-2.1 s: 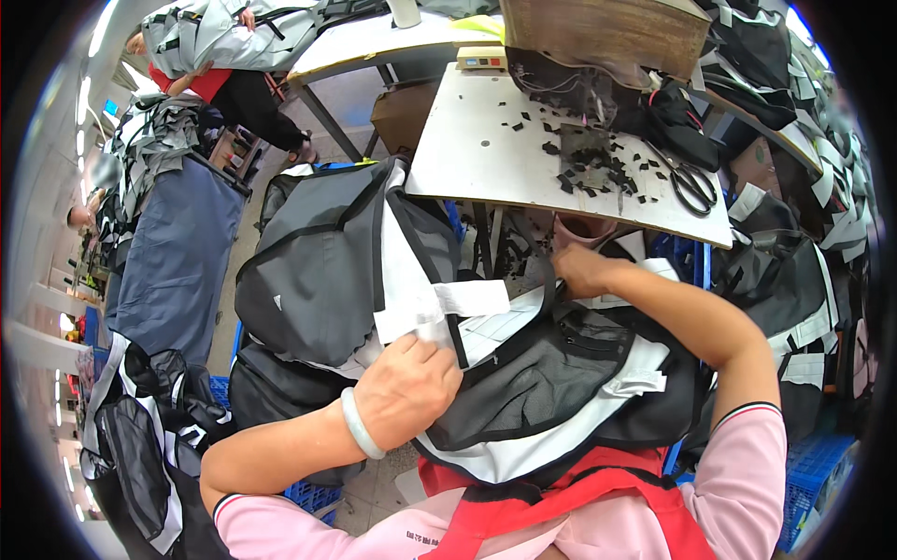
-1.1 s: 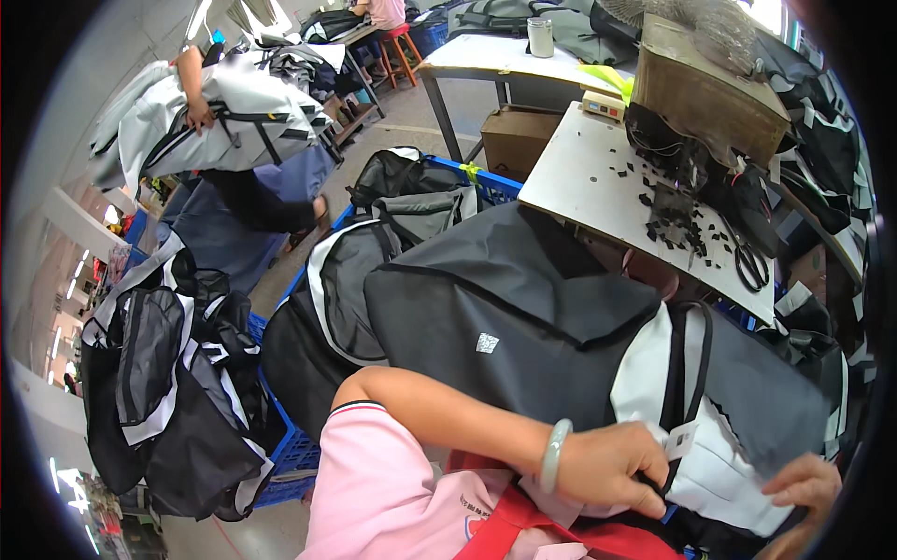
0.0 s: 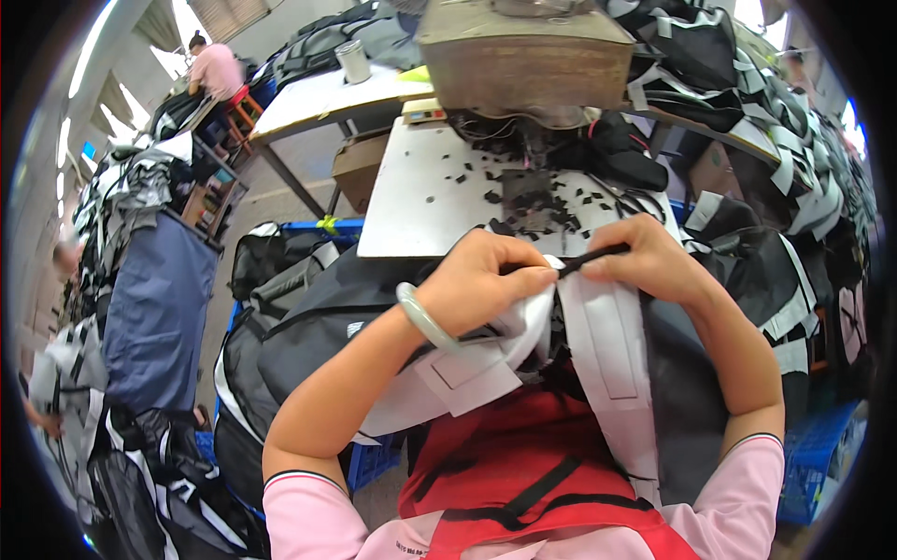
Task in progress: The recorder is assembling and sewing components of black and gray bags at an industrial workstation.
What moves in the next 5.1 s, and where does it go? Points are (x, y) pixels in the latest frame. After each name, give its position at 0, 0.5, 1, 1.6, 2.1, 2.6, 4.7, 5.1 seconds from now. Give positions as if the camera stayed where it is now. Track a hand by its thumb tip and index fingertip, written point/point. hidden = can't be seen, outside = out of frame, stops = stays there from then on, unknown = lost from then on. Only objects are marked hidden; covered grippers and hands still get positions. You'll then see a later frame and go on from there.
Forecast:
black and gray bag panel with white trim: (659, 385) (680, 316) (670, 299) (660, 293) (670, 277) (636, 365) hidden hidden
black and gray bag panel with white trim: (364, 329) (389, 324) (394, 325) (395, 322) (399, 310) (406, 336) (416, 356) (418, 346)
blue plastic crate heaped with bag panels: (161, 490) (161, 490) (161, 490) (161, 490) (161, 490) (161, 490) (161, 490) outside
left hand: (547, 283)/(544, 289) (534, 202)/(531, 206) (530, 193)/(519, 208) (523, 179)/(519, 190) (515, 169)/(513, 179) (552, 374)/(547, 377) (313, 509)/(300, 509) (302, 531)/(281, 532)
right hand: (591, 276)/(600, 272) (572, 209)/(575, 212) (562, 200)/(564, 206) (558, 186)/(557, 189) (565, 174)/(567, 180) (640, 220)/(641, 218) (647, 273)/(642, 266) (565, 258)/(567, 257)

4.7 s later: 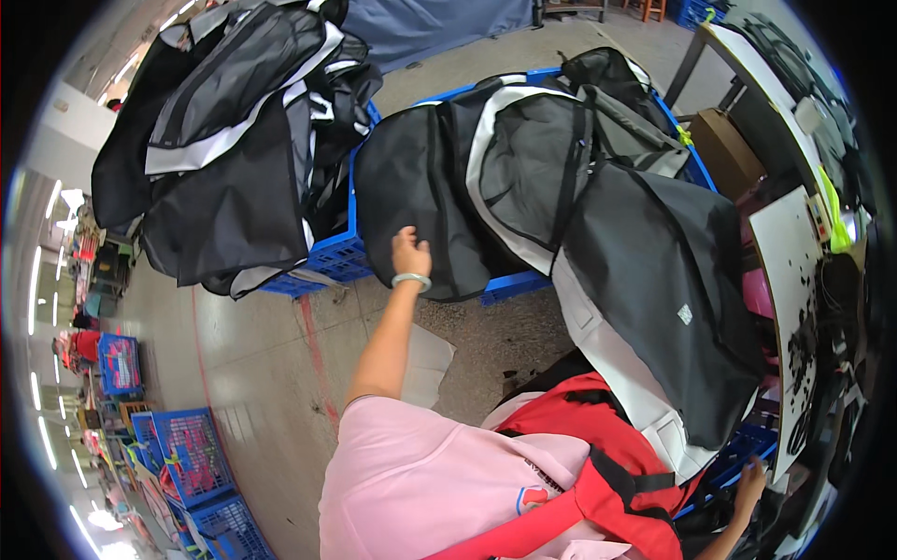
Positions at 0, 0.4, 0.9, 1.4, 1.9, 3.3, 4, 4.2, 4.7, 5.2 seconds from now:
black and gray bag panel with white trim: (659, 294) (675, 294) (674, 302) (676, 306) (667, 304) (651, 315) (631, 297) (637, 305) (655, 355) (703, 408)
blue plastic crate heaped with bag panels: (259, 182) (277, 181) (283, 167) (281, 175) (277, 187) (347, 159) stops
left hand: (423, 243)/(413, 230) (370, 239)/(353, 217) (366, 235)/(367, 232) (372, 265)/(369, 253) (394, 287)/(391, 278) (761, 268)/(778, 250) (668, 431)/(670, 426) (663, 447)/(666, 443) (752, 336)/(768, 320) (807, 402)/(808, 390)
right hand: (748, 469)/(751, 462) (773, 402)/(773, 403) (765, 406)/(766, 408) (763, 409)/(762, 411) (758, 404)/(757, 404) (643, 444)/(647, 437) (698, 478)/(691, 466) (786, 368)/(783, 357) (748, 399)/(749, 385) (804, 446)/(802, 439)

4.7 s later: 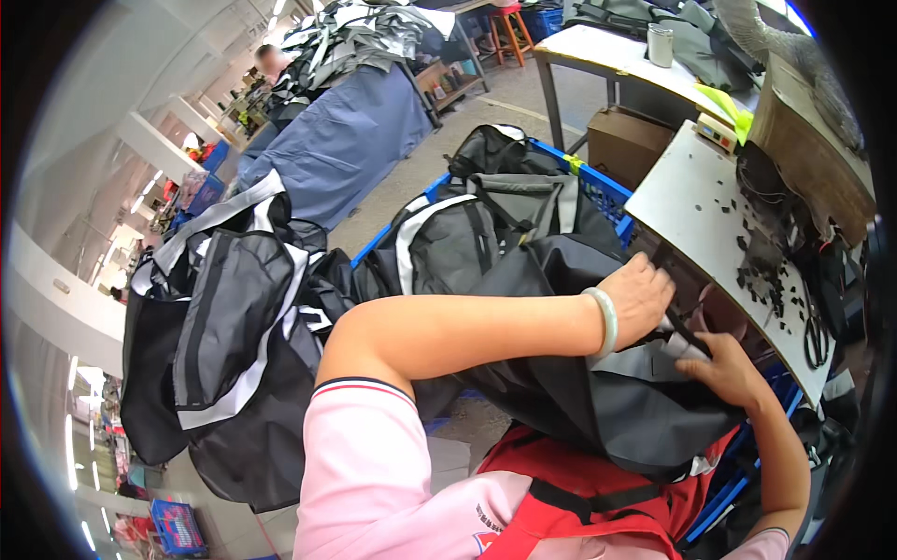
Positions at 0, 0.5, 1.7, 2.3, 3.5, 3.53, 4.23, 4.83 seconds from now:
black and gray bag panel with white trim: (603, 378) (686, 390) (691, 346) (667, 380) (654, 380) (651, 381) (648, 371) (793, 495)
black and gray bag panel with white trim: (448, 245) (448, 245) (448, 245) (448, 245) (448, 245) (448, 245) (460, 268) (594, 360)
left hand: (649, 316)/(657, 290) (753, 322)/(752, 308) (763, 240)/(762, 238) (750, 269)/(749, 268) (691, 464)/(734, 443) (691, 462)/(732, 439) (512, 351)/(527, 339) outside/(674, 550)
right hand: (683, 368)/(684, 353) (783, 359)/(783, 350) (788, 281)/(783, 272) (776, 343)/(786, 322) (718, 481)/(734, 461) (718, 473)/(735, 457) (690, 449)/(684, 441) unknown

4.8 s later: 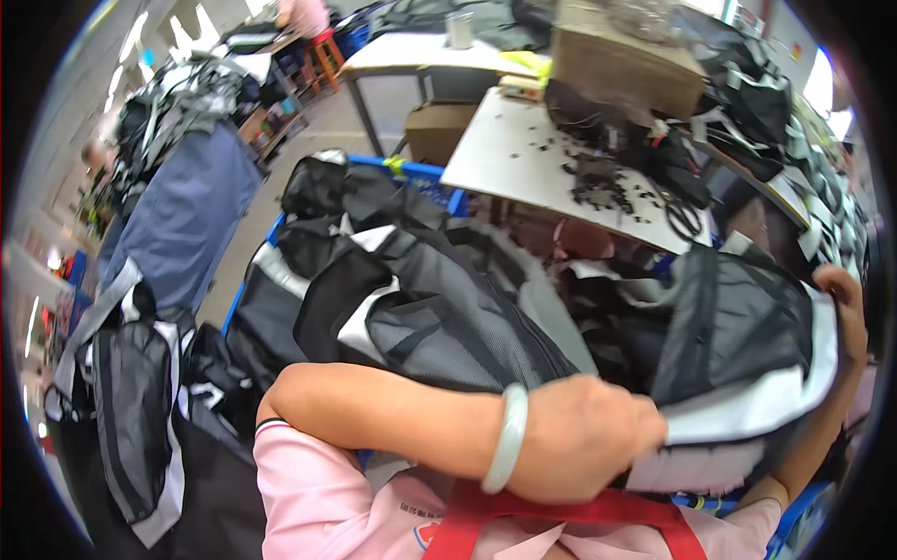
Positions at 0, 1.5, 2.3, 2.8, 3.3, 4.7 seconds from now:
black and gray bag panel with white trim: (736, 343) (775, 352) stops
black and gray bag panel with white trim: (455, 315) (683, 249) (671, 241) (705, 261) (681, 308) (863, 292)
black and gray bag panel with white trim: hidden (532, 219) (517, 217) (451, 277) (444, 284) (433, 300)
left hand: (620, 458)/(640, 436) (601, 173)/(595, 172) (594, 160)/(590, 159) (555, 280)/(569, 266) (587, 347)/(606, 334) (583, 377)/(588, 376)
right hand: (830, 293)/(823, 284) (632, 184)/(629, 190) (627, 172)/(625, 176) (629, 276)/(625, 262) (702, 298)/(704, 295) unknown

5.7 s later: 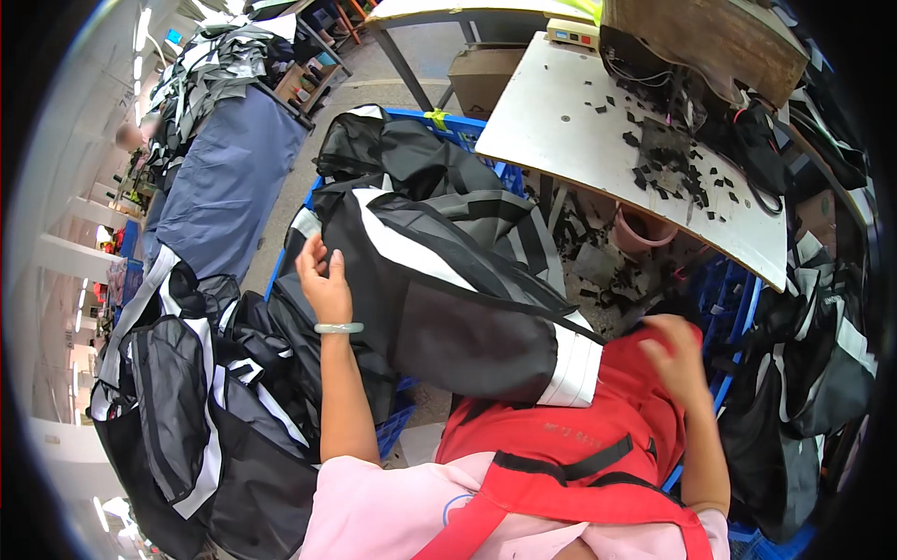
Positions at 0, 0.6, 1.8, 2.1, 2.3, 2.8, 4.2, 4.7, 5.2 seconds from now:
black and gray bag panel with white trim: (448, 315) (484, 296) (593, 366) (614, 357) (625, 352) (664, 290) (585, 317) (555, 367) (606, 347)
left hand: (342, 253)/(325, 236) (407, 296)/(403, 288) (614, 288)/(637, 255) (625, 246)/(628, 240) (640, 244)/(641, 236) (677, 167)/(670, 163) (582, 442)/(589, 438) (522, 204)/(516, 197) (632, 232)/(636, 224)
right hand: (654, 349)/(657, 323) (633, 317)/(636, 297) (668, 309)/(666, 293) (687, 300)/(686, 278) (682, 276)/(673, 269) (720, 202)/(715, 218) (589, 309)/(569, 300) (526, 383)/(519, 377) (655, 235)/(650, 227)

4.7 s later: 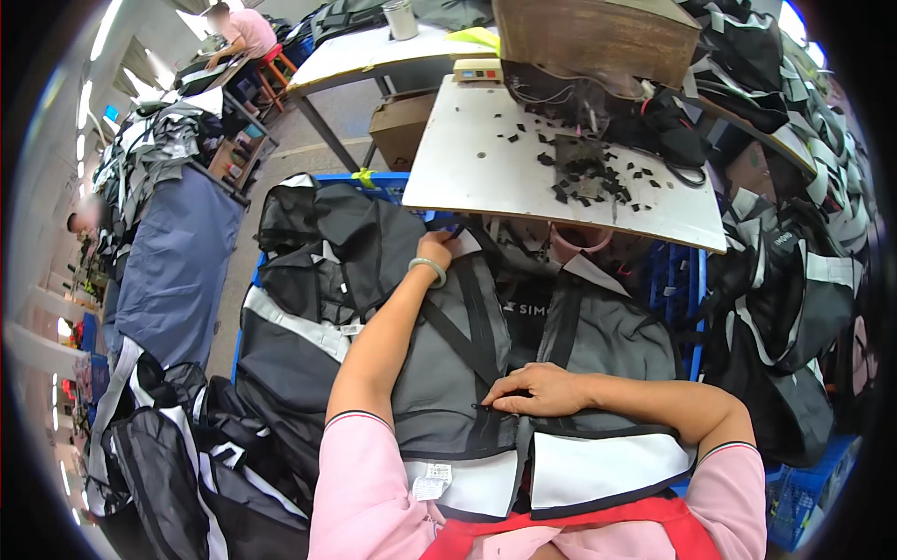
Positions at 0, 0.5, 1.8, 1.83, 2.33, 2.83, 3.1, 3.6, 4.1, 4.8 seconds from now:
black and gray bag panel with white trim: (526, 385) (561, 355) (568, 309) (567, 309) (562, 317) (592, 341) (677, 260) (795, 395) (814, 437) (746, 457)
left hand: (463, 243)/(456, 237) (565, 243)/(569, 235) (586, 147)/(584, 144) (585, 146)/(583, 144) (575, 150)/(571, 147) (472, 281)/(472, 291) (503, 206)/(514, 209) (668, 320)/(676, 313) (699, 520)/(726, 521) (680, 293)/(672, 299)
right hand: (502, 405)/(494, 402) (588, 240)/(582, 234) (629, 131)/(625, 143) (628, 132)/(625, 146) (632, 136)/(625, 138) (659, 424)/(657, 389) (824, 322)/(840, 306) unknown

